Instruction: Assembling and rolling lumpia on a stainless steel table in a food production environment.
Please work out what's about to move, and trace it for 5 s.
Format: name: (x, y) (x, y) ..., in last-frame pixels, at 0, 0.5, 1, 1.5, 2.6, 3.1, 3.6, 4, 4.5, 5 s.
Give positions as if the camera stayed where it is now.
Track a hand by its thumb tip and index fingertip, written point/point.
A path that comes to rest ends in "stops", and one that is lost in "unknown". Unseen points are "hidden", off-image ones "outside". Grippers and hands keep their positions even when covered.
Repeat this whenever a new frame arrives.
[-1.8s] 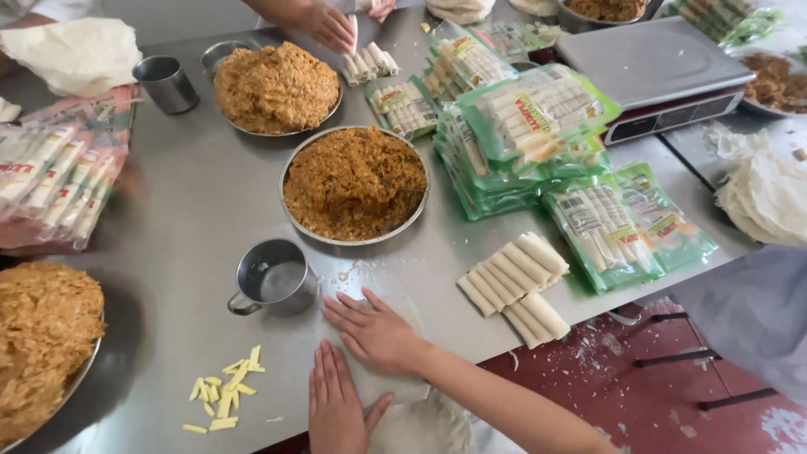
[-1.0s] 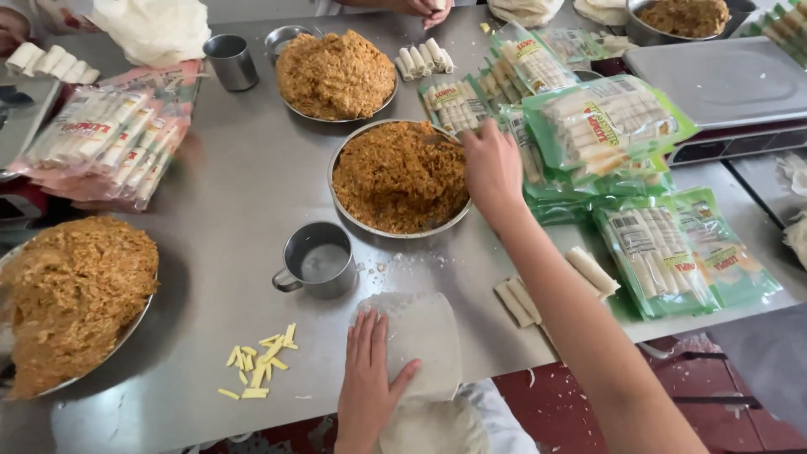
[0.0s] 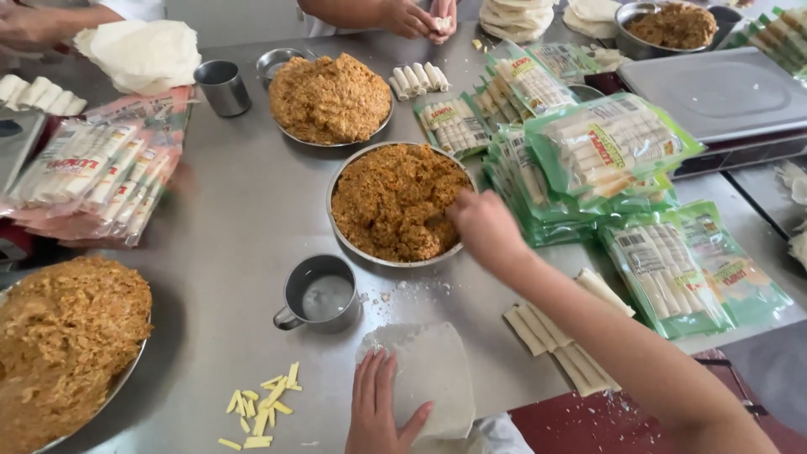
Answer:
metal fork: (441, 218) (445, 153) hidden hidden (413, 235) (442, 241) (445, 240) (480, 258) (454, 321) (456, 406)
dollop of orange filling: hidden hidden hidden hidden hidden hidden hidden (465, 254) (426, 315) (425, 415)
left hand: (431, 402)/(393, 358) (433, 396)/(389, 359) (434, 397)/(391, 359) (433, 393)/(391, 359) (431, 393)/(395, 362) (433, 392)/(400, 364) (432, 394)/(401, 367) (431, 396)/(404, 371) (385, 451)/(376, 387) (376, 449)/(396, 392)
right hand: (459, 226)/(461, 233) (467, 135)/(454, 140) (428, 214)/(430, 219) (391, 195)/(384, 195) (450, 235)/(429, 234) (469, 240)/(459, 244) (460, 238)/(444, 239) (500, 257)/(490, 257) (469, 324)/(456, 317) (478, 399)/(472, 393)

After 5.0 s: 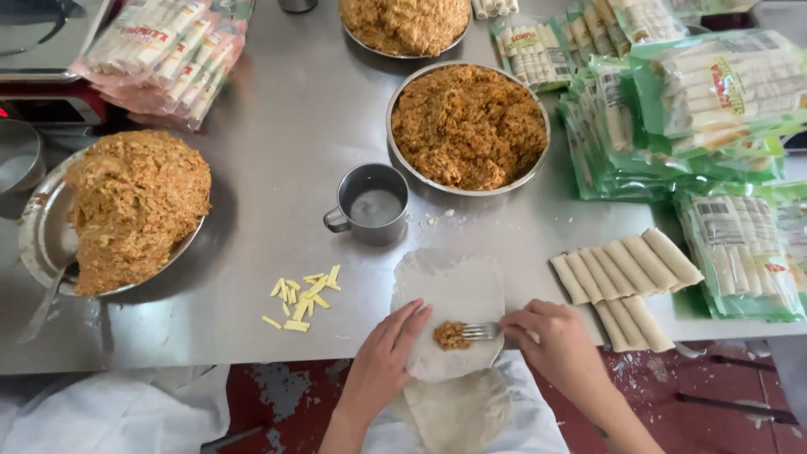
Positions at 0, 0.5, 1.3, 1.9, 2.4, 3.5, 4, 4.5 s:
thin lumpia wrapper (first roll): (449, 309) (450, 310) (445, 305) (451, 302) (447, 311) (449, 289) stops
metal fork: (485, 332) (479, 335) (492, 191) stops
small yellow cheese strip: hidden hidden hidden (353, 289) (452, 334) hidden hidden hidden
left hand: (399, 356)/(428, 308) (418, 353)/(428, 308) (416, 356)/(417, 324) (409, 352)/(407, 315) (440, 354)/(423, 303) (428, 318)/(438, 304) (429, 308)/(419, 280) (453, 327)/(441, 306)
right hand: (506, 332)/(501, 325) (493, 335)/(490, 330) (321, 282)/(329, 284) (357, 292)/(359, 286) (461, 344)/(454, 326) (480, 316)/(472, 300) (472, 305)/(471, 307) (466, 317)/(481, 296)

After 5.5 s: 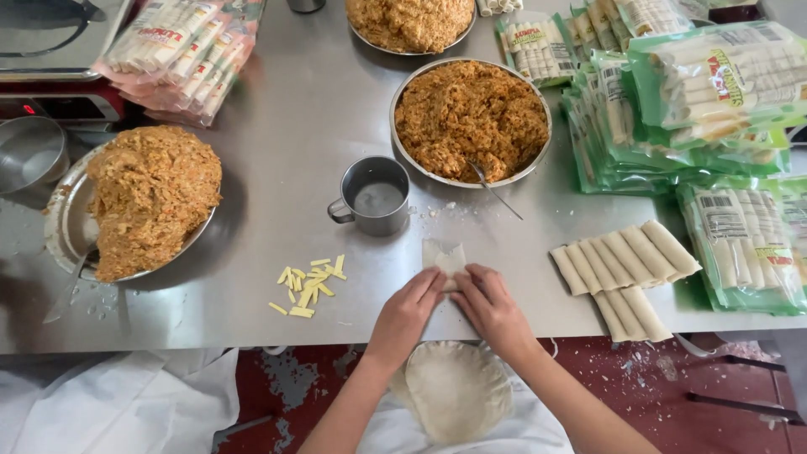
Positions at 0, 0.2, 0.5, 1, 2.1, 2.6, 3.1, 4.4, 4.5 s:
thin lumpia wrapper (first roll): (445, 265) (444, 268) (446, 261) (443, 246) (614, 345) (660, 315) stops
thin lumpia wrapper (second roll): (458, 390) (458, 390) (458, 390) (458, 390) (458, 390) (443, 381) (446, 387) stops
left hand: (443, 296)/(443, 277) (441, 287)/(443, 272) (435, 264)/(437, 252) (445, 253)/(442, 244) (452, 361)/(452, 346) (489, 403)/(486, 408) (496, 408)/(485, 397) (471, 396)/(485, 392) (463, 388)/(464, 378)
right hand: (454, 291)/(456, 277) (458, 282)/(455, 273) (457, 259)/(446, 245) (449, 248)/(445, 239) (618, 364)/(631, 334) (694, 350)/(700, 343) (502, 408)/(496, 385) stops

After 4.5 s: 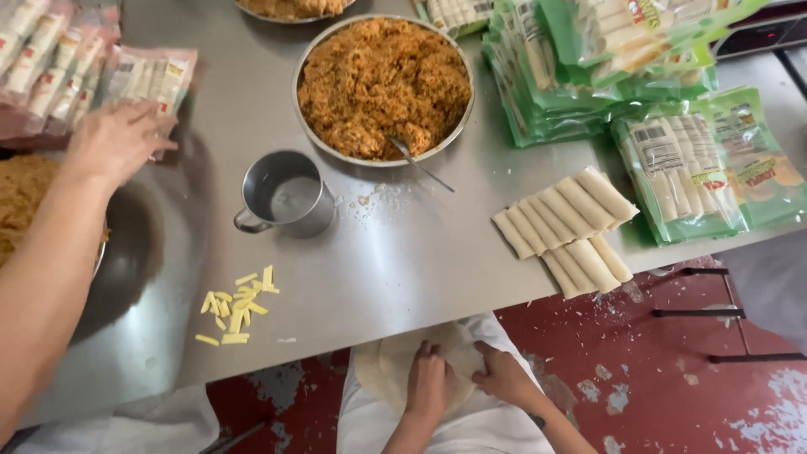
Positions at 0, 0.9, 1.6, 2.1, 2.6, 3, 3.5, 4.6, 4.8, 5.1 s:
thin lumpia wrapper (second roll): (422, 370) (427, 374) (430, 373) (440, 365) (455, 374) (463, 375) (454, 376) (384, 384) (363, 364) (300, 394)
left hand: (440, 364)/(441, 354) (469, 357)/(457, 349) (445, 361)/(459, 342) (437, 346)/(435, 352) (430, 341)/(440, 328) (439, 334)/(438, 334) (423, 342)/(424, 340) (339, 369)/(338, 370) (366, 368)/(347, 364) (311, 398)/(296, 394)
right hand: (481, 378)/(470, 350) (471, 358)/(475, 356) (480, 368)/(474, 344) (480, 373)/(497, 373) (485, 360)/(474, 330) (474, 341)/(489, 336) (487, 342)/(492, 325) (409, 354)/(414, 334) (404, 369)/(383, 353) (405, 373)/(378, 355)

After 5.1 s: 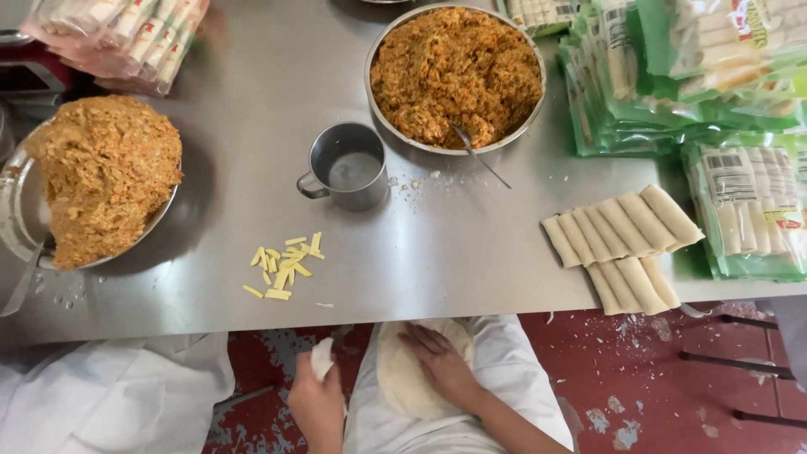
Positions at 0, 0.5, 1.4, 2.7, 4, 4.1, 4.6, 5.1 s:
metal fork: (477, 155) (477, 155) (477, 155) (470, 144) (518, 122) (523, 121) (546, 139) (501, 130)
thin lumpia wrapper (second roll): (323, 358) (452, 291) (419, 280) (457, 278) stops
dollop of orange filling: hidden hidden hidden hidden hidden hidden (522, 141) (477, 128)
left hand: (333, 364)/(319, 357) (410, 269)/(409, 266) (455, 321)/(465, 299) (445, 278)/(435, 258) (451, 287)/(443, 264) stops
right hand: (424, 358)/(401, 335) (493, 253)/(493, 257) (313, 184)/(343, 178) (473, 171)/(474, 155) (534, 115)/(517, 116) (540, 116)/(521, 119) (570, 139)/(555, 137) (521, 138)/(503, 133)

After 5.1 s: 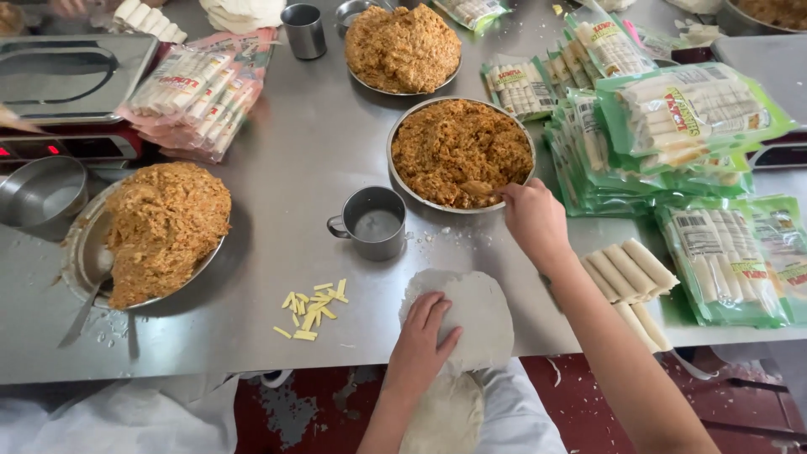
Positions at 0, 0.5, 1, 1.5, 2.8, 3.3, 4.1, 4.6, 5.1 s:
metal fork: (497, 192) (492, 221) (479, 331) (501, 226) (489, 214) stops
thin lumpia wrapper (second roll): (464, 319) (464, 319) (453, 321) (457, 320) (442, 335) (448, 318) (451, 312) (450, 304) (448, 306)
dollop of orange filling: (477, 190) (467, 216) (456, 344) (460, 344) (460, 344) (460, 344) hidden hidden hidden
small yellow cheese strip: hidden hidden hidden hidden (395, 299) (457, 338) hidden hidden hidden
left hand: (459, 328)/(450, 305) (455, 338)/(444, 309) (426, 376)/(432, 320) (430, 374)/(436, 320) (425, 370)/(429, 322) (454, 367)/(452, 351) (460, 360)/(460, 324) (429, 320)/(433, 316) (428, 320)/(394, 290)
right hand: (514, 199)/(499, 194) (503, 227)/(496, 221) (499, 332)/(491, 327) (545, 237)/(511, 227) (406, 299)/(408, 291) (478, 336)/(465, 319) (469, 351)/(457, 303) (482, 311)/(481, 310) (482, 312)/(487, 298)

